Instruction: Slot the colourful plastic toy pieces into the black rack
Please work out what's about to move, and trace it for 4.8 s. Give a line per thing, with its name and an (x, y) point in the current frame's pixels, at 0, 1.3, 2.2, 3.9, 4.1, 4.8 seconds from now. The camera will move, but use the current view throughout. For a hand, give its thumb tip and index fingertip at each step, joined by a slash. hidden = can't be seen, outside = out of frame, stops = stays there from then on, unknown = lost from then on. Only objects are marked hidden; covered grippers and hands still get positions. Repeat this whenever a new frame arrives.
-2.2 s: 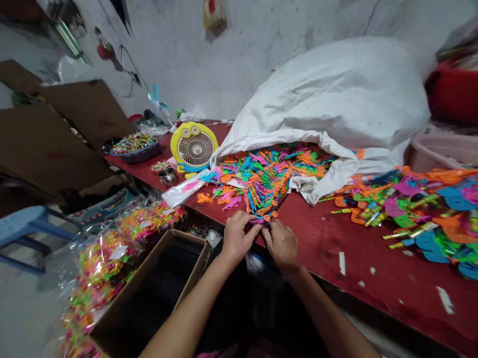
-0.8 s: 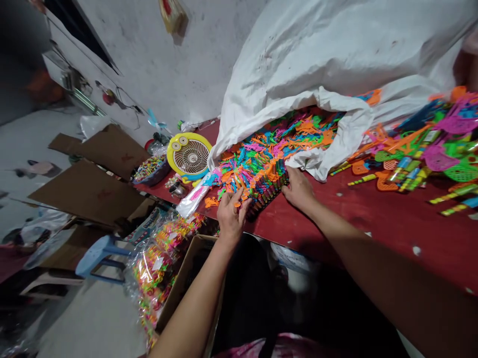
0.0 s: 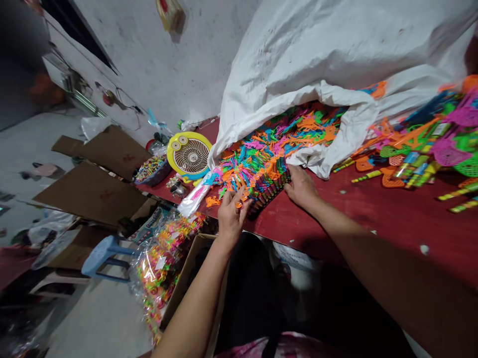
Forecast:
black rack filled with colourful toy pieces: (266, 185) (265, 186) (263, 185) (262, 188) (275, 193) (291, 192)
left hand: (250, 201)/(246, 186) (253, 193)/(251, 184) (253, 211)/(256, 219) (255, 217)/(254, 200) (272, 228)/(269, 209) (292, 228)/(297, 211)
right hand: (287, 183)/(283, 167) (284, 185)/(284, 166) (284, 184)/(284, 166) (271, 217)/(269, 202) (292, 214)/(286, 211) (335, 193)/(327, 185)

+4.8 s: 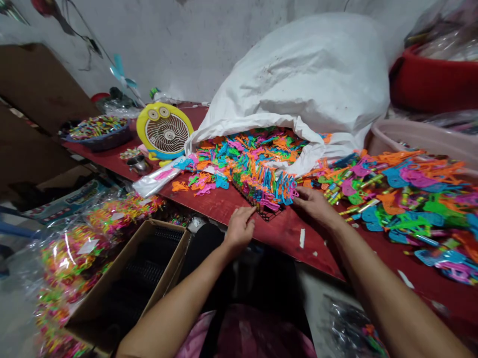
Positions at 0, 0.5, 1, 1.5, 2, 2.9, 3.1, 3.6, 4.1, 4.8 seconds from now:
black rack filled with colourful toy pieces: (261, 191) (264, 189) (266, 187) (266, 187) (266, 187) (265, 191) (266, 193) (268, 198) (270, 197) (258, 193)
green and orange plastic toy piece: hidden hidden (328, 195) (326, 199) (284, 218) (300, 209) (311, 210) (314, 207) (307, 206) hidden
left hand: (253, 220)/(259, 207) (253, 215)/(259, 208) (268, 224)/(270, 209) (266, 222)/(272, 216) (291, 230)/(290, 236) (247, 190)/(235, 174) (250, 196)/(236, 180) (250, 214)/(236, 197) (251, 213)/(236, 197) (313, 204)/(313, 203)
right hand: (289, 198)/(284, 192) (318, 206)/(314, 211) (329, 208)/(336, 204) (326, 215)/(330, 215) (289, 239)/(290, 229) (292, 219)/(296, 230) (301, 220)/(304, 230) (302, 216)/(308, 231) (298, 215)/(303, 225) (295, 215)/(294, 219)

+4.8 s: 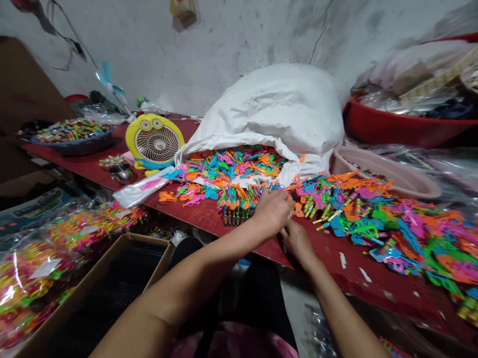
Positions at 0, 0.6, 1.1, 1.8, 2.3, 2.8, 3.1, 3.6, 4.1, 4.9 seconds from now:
black rack filled with colourful toy pieces: (246, 204) (245, 204) (251, 209) (246, 204) (235, 199) (237, 198) (238, 197) (237, 195) (232, 197) (221, 190)
left hand: (294, 213)/(294, 212) (288, 207)/(284, 209) (262, 238)/(264, 231) (238, 228)/(233, 218) (223, 219)/(226, 213) unknown
right hand: (280, 224)/(278, 227) (278, 226)/(278, 226) (279, 235)/(275, 232) (278, 236)/(271, 230) (316, 205)/(317, 202) (316, 206)/(321, 201) (307, 208)/(310, 199) (251, 202)/(255, 184) (238, 201)/(243, 181) (210, 192)/(215, 184)

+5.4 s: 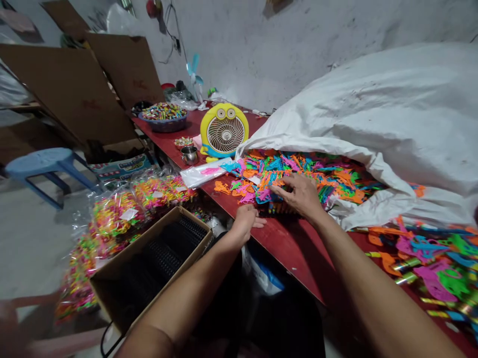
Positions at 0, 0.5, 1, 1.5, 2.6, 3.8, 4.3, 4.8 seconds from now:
black rack filled with colourful toy pieces: (279, 196) (280, 190) (277, 190) (283, 189) (293, 189) (298, 200) stops
green and pink plastic toy piece: hidden hidden hidden hidden hidden (435, 285) (380, 262) (340, 242)
left hand: (258, 211)/(261, 209) (266, 213)/(273, 214) (266, 214)/(268, 211) (265, 212)/(270, 211) (270, 213)/(272, 215) (274, 223)/(281, 229) (274, 224)/(282, 229) (271, 219)/(276, 225)
right hand: (272, 186)/(281, 189) (278, 178)/(273, 167) (272, 180)/(270, 175) (290, 184)/(289, 168) (276, 204)/(279, 205) (427, 286)/(446, 291) (391, 276)/(398, 268) unknown

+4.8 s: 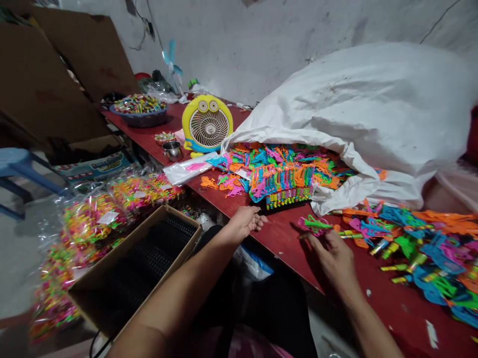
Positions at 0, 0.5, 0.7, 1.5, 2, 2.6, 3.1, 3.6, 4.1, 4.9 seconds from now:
green and pink plastic toy piece: (319, 223) (290, 210) (284, 210) (261, 216) (259, 216) (236, 203) (242, 198) stops
left hand: (259, 209)/(263, 214) (260, 210)/(264, 214) (262, 210)/(265, 212) (269, 232)/(263, 221) (257, 219)/(261, 220) (246, 214)/(246, 216) (250, 205)/(248, 209) stops

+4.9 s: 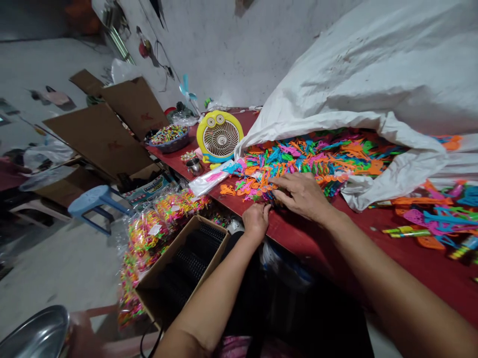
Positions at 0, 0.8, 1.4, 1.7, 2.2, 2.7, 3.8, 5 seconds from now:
black rack filled with colourful toy pieces: (293, 181) (283, 182) (283, 182) (284, 177) (284, 181) (290, 184) (298, 191) (320, 202)
green and pink plastic toy piece: (261, 199) (264, 196) (265, 198) (266, 194) (267, 198) (270, 197) (294, 217) (372, 248)
left hand: (269, 206)/(267, 209) (266, 210)/(270, 209) (272, 208)/(270, 209) (273, 206)/(272, 210) (274, 203)/(277, 204) (274, 205)/(273, 210) (285, 217)/(277, 221) (291, 226)/(287, 227)
right hand: (274, 190)/(269, 181) (263, 191)/(261, 188) (264, 191)/(261, 186) (264, 191)/(259, 182) (268, 196)/(262, 182) (272, 198)/(275, 205) (298, 224)/(295, 223) (372, 253)/(368, 262)

